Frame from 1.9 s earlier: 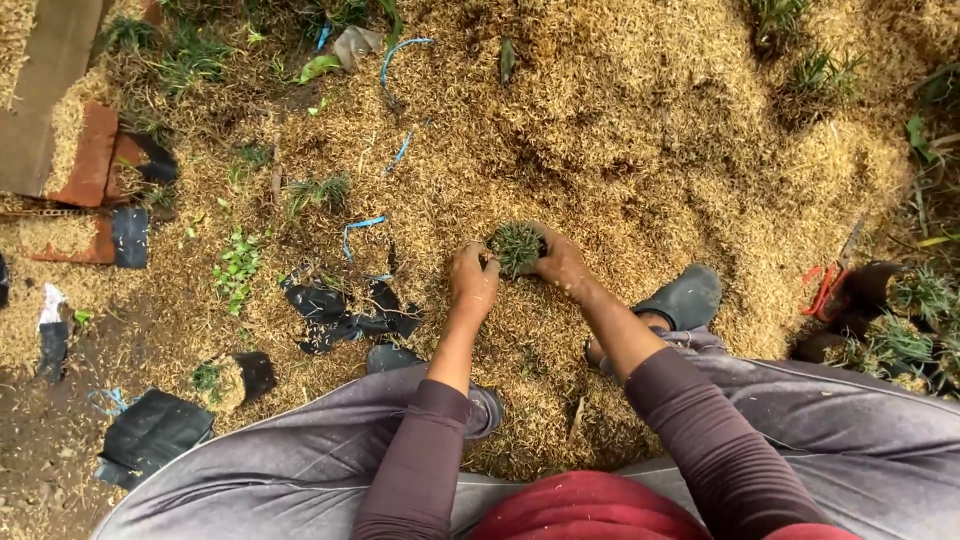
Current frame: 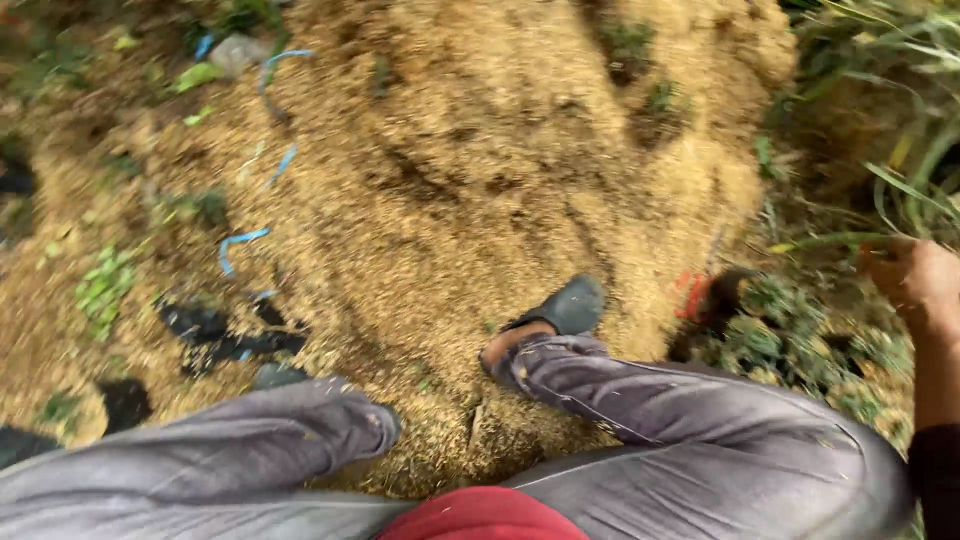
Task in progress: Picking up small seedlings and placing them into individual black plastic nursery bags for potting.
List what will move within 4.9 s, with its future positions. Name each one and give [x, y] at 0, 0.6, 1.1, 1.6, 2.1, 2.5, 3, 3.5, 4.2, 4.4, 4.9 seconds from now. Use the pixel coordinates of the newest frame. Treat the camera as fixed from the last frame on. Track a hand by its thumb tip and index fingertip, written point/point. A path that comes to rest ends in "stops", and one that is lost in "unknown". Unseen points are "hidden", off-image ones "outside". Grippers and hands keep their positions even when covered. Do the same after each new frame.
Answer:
black plastic nursery bag: hidden hidden [176, 302] [263, 283] [342, 288] [275, 273] [326, 275] [397, 271] [392, 278] [380, 279] [383, 282]
left hand: [65, 210]/[31, 151] [49, 308]/[55, 256] [133, 328]/[124, 274] [259, 295]/[259, 287] [316, 296]/[315, 287] [281, 271]/[273, 274] [312, 263]/[314, 263] [380, 282]/[380, 279] [370, 263]/[370, 263] [370, 260]/[372, 261] [369, 268]/[364, 266]
right hand: [843, 278]/[868, 260] [278, 303]/[278, 303] [238, 303]/[236, 283] [328, 269]/[344, 256] [390, 254]/[392, 254] [447, 242]/[452, 240] [635, 157]/[628, 152] [417, 277]/[422, 276] [418, 280]/[410, 259] [391, 279]/[383, 281] [391, 297]/[390, 279]

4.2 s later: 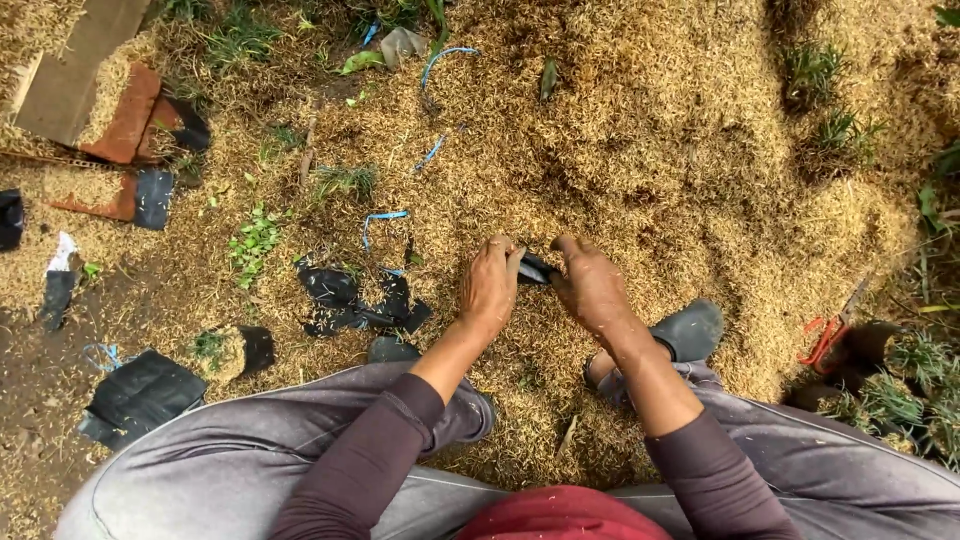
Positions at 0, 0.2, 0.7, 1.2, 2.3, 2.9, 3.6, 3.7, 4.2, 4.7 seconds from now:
black plastic nursery bag: [534, 268] [526, 267] [517, 270] [492, 260] [498, 271] [498, 266] [509, 271] [513, 273] [515, 273] [530, 272]
left hand: [517, 250]/[513, 249] [521, 247]/[520, 247] [512, 254]/[504, 251] [481, 270]/[475, 262] [477, 273]/[473, 245] [485, 263]/[486, 247] [497, 270]/[498, 250] [492, 269]/[492, 247] [502, 261]/[495, 243] [523, 274]/[512, 254]
right hand: [561, 275]/[557, 253] [537, 270]/[529, 270] [519, 286]/[520, 268] [531, 296]/[545, 241] [537, 259]/[533, 241] [523, 269]/[529, 243] [534, 259]/[532, 240] [535, 250]/[535, 231] [534, 283]/[522, 267] [540, 286]/[535, 280]

